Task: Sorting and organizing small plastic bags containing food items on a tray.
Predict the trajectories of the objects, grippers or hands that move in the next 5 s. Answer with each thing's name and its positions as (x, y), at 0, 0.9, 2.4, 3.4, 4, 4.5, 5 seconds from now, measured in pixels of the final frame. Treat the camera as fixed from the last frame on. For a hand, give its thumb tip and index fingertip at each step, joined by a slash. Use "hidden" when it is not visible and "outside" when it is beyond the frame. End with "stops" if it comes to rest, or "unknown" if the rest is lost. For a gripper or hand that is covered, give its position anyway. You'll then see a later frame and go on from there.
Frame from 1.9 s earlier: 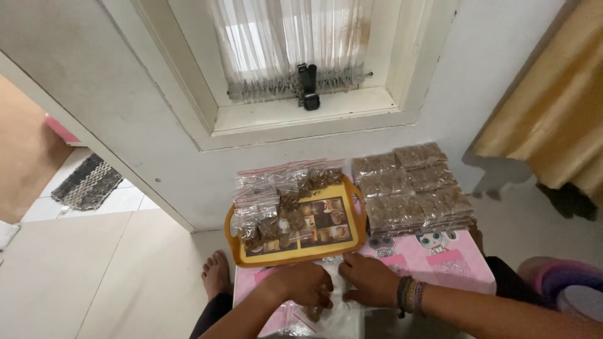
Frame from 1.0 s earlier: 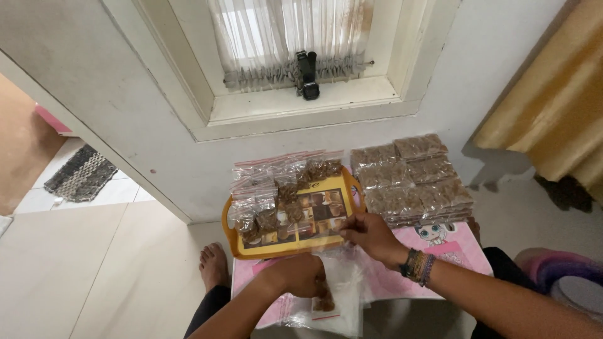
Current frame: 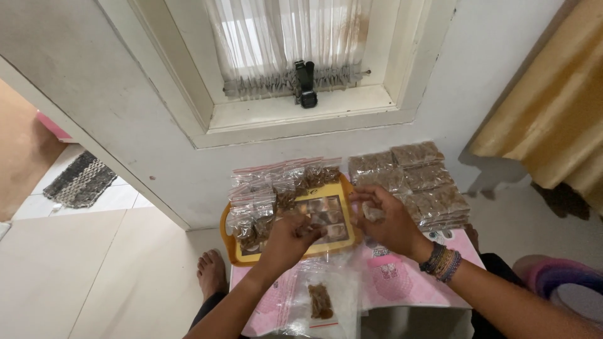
large clear plastic bag: (330, 218) (335, 225) (294, 210) (315, 205) (320, 205) (319, 206) (322, 211)
small zip packet of brown food: hidden hidden hidden (358, 192) (338, 203) (333, 210) (338, 214)
left hand: (320, 232)/(318, 228) (322, 217)/(333, 220) (290, 203)/(285, 196) (313, 207)/(310, 200) (320, 211)/(315, 204) (318, 206)/(316, 204) (308, 204)/(314, 208)
right hand: (352, 221)/(354, 188) (364, 222)/(367, 229) (292, 226)/(299, 227) (369, 188)/(376, 188) (359, 199)/(361, 200) (348, 200)/(343, 202) (345, 200)/(341, 198)

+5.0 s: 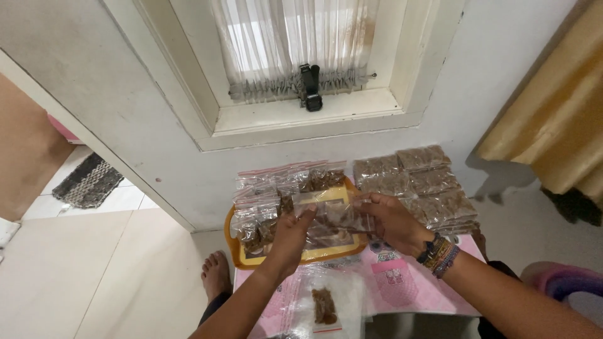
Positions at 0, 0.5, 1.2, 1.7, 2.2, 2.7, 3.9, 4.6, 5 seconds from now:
large clear plastic bag: (327, 215) (330, 219) (331, 221) (332, 222) (333, 223) (333, 224) (292, 187) (292, 193) (301, 191)
small zip packet of brown food: (343, 218) (335, 221) (334, 225) (335, 227) (335, 229) (335, 230) (295, 190) (295, 203) (303, 203)
left hand: (313, 207)/(319, 211) (328, 203)/(337, 208) (324, 209)/(337, 216) (325, 208)/(340, 209) (329, 213)/(341, 215) (328, 212)/(343, 217) (290, 194)/(286, 197) (299, 204)/(296, 196) (304, 214)/(302, 193)
right hand: (350, 204)/(346, 202) (345, 226)/(341, 207) (348, 230)/(341, 210) (347, 231)/(341, 216) (347, 226)/(340, 222) (348, 221)/(338, 218) (344, 210)/(339, 203) (258, 232)/(265, 214) (266, 243)/(277, 231)

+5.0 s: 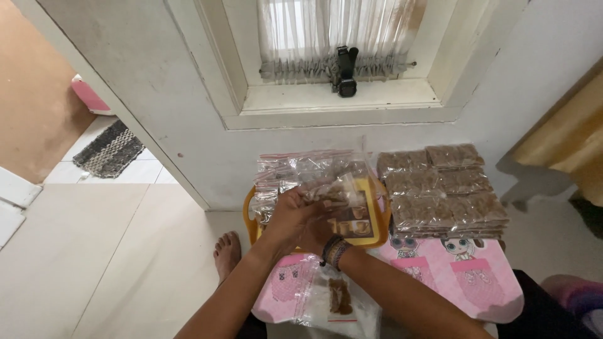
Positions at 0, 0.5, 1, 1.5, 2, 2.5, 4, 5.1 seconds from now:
large clear plastic bag: (334, 181) (330, 181) (335, 187) (344, 198) (347, 202) (351, 205) (367, 218) (368, 223)
small zip packet of brown food: (335, 193) (334, 192) (336, 198) (343, 210) (345, 212) (348, 216) (361, 231) (364, 237)
small zip packet of brown food: hidden (325, 227) (405, 200) (405, 204) (409, 206) (409, 199) (379, 216) (372, 222)
left hand: (336, 205)/(335, 183) (329, 202)/(329, 190) (335, 209)/(334, 184) (346, 216)/(347, 191) (350, 220)/(349, 198) (356, 222)/(353, 204) (366, 233)/(371, 215) (374, 217)/(375, 218)
right hand: (285, 230)/(296, 219) (336, 215)/(334, 209) (399, 194)/(410, 199) (404, 191)/(402, 186) (400, 198)/(406, 193) (399, 204)/(402, 188) (395, 212)/(387, 197) (387, 215)/(376, 206)

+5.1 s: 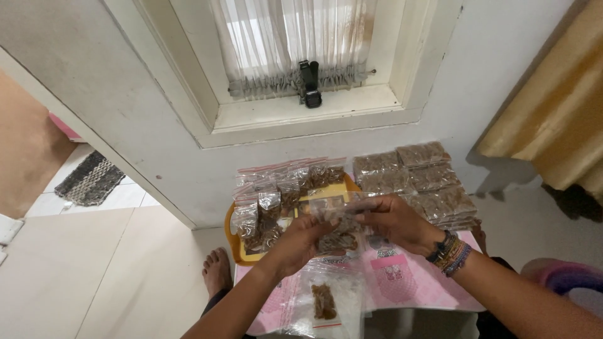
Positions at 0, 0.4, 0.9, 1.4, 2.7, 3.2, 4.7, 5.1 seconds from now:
large clear plastic bag: (337, 226) (340, 230) (342, 229) (340, 229) (308, 195) (290, 193) (309, 197) (319, 203)
small zip packet of brown food: (341, 224) (340, 229) (340, 225) (341, 227) (308, 197) (294, 198) (306, 204) (312, 208)
small zip packet of brown food: (269, 234) (269, 234) (269, 234) (269, 234) hidden hidden (359, 198) (375, 204)
left hand: (341, 220)/(342, 221) (344, 218)/(343, 225) (321, 196)/(351, 211) (334, 212)/(345, 224) (301, 192)/(302, 193) (288, 190)/(287, 198) (296, 193)/(300, 201) (304, 196)/(307, 206)
right hand: (355, 217)/(344, 209) (352, 213)/(340, 205) (351, 217)/(335, 208) (352, 224)/(336, 209) (358, 199)/(354, 194) (271, 260)/(281, 258) (366, 207)/(368, 193) (369, 193)/(372, 193)

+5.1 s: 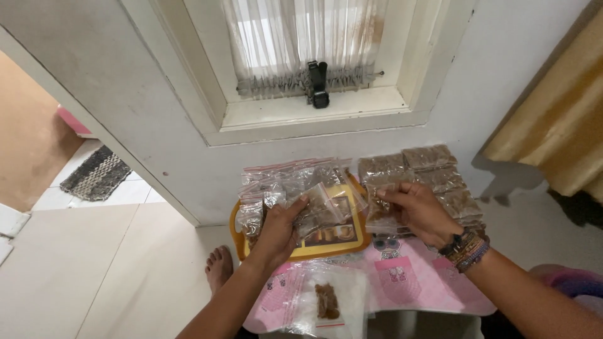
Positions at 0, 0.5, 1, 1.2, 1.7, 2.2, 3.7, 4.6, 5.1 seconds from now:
large clear plastic bag: (325, 202) (329, 205) (330, 210) (330, 212) (327, 211) (331, 220) (344, 225) stops
small zip packet of brown food: (318, 207) (326, 210) (328, 215) (329, 217) (327, 218) (330, 225) (335, 227) (333, 226) hidden
small zip packet of brown food: (382, 204) (388, 196) (389, 198) (390, 197) (391, 203) (381, 205) (358, 212) (351, 214) (349, 218)
left hand: (311, 195)/(313, 206) (320, 199)/(321, 207) (326, 204)/(326, 208) (328, 211)/(326, 207) (332, 216)/(330, 207) (340, 223)/(337, 213) (333, 184)/(333, 207) (326, 178)/(331, 208) (326, 191)/(318, 203)
right hand: (376, 194)/(378, 194) (380, 193)/(385, 187) (391, 180)/(386, 184) (380, 195)/(380, 187) (377, 193)/(383, 201) (384, 202)/(382, 197) (378, 197)/(371, 200) (372, 209)/(364, 204) (363, 211)/(361, 207)

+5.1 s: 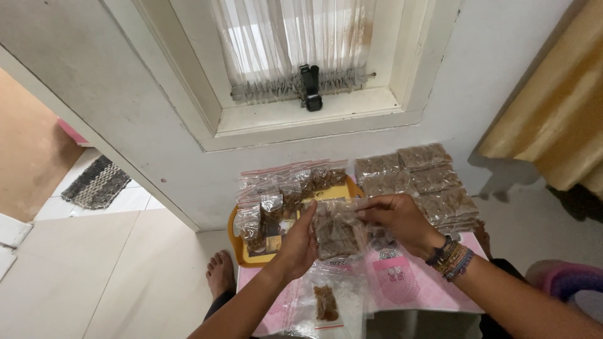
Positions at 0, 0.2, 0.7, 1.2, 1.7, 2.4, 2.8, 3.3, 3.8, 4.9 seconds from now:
left hand: (320, 193)/(313, 206) (306, 203)/(322, 211) (309, 193)/(321, 217) (312, 198)/(317, 209) (310, 201)/(323, 210) (309, 195)/(310, 208) (339, 219)/(345, 222) (339, 220)/(347, 223) (336, 216)/(343, 224) (332, 214)/(341, 218)
right hand: (357, 213)/(355, 208) (365, 215)/(358, 206) (357, 215)/(354, 213) (360, 210)/(355, 210) (358, 210)/(355, 212) (351, 219)/(351, 219) (353, 223)/(351, 229) (356, 228)/(351, 227) (357, 223)/(348, 221) (364, 208)/(350, 210)

